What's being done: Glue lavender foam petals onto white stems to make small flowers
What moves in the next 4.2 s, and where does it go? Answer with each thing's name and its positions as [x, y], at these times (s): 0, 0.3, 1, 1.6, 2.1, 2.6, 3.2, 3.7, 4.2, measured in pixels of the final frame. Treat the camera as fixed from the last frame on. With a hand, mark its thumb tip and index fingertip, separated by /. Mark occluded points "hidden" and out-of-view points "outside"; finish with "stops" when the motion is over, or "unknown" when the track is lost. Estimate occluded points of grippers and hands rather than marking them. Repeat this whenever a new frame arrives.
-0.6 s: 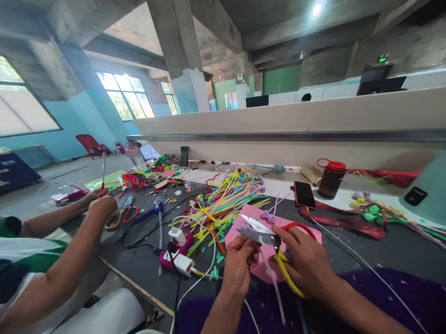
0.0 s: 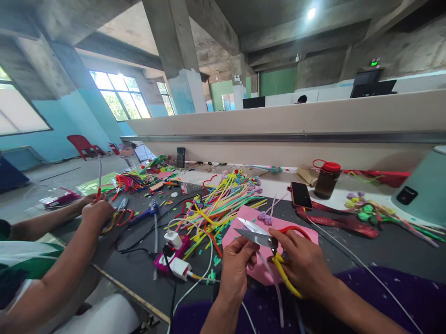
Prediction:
lavender flower on a white stem: [269, 269] [268, 268] [265, 268] [259, 269] [264, 266] [264, 265] [264, 265] [261, 262] [261, 265]
left hand: [256, 242]/[257, 245] [256, 242]/[257, 243] [253, 240]/[254, 243] [247, 238]/[250, 239] [250, 240]/[254, 243] [251, 239]/[255, 244] [251, 239]/[254, 244] [250, 238]/[253, 240] [246, 237]/[248, 240]

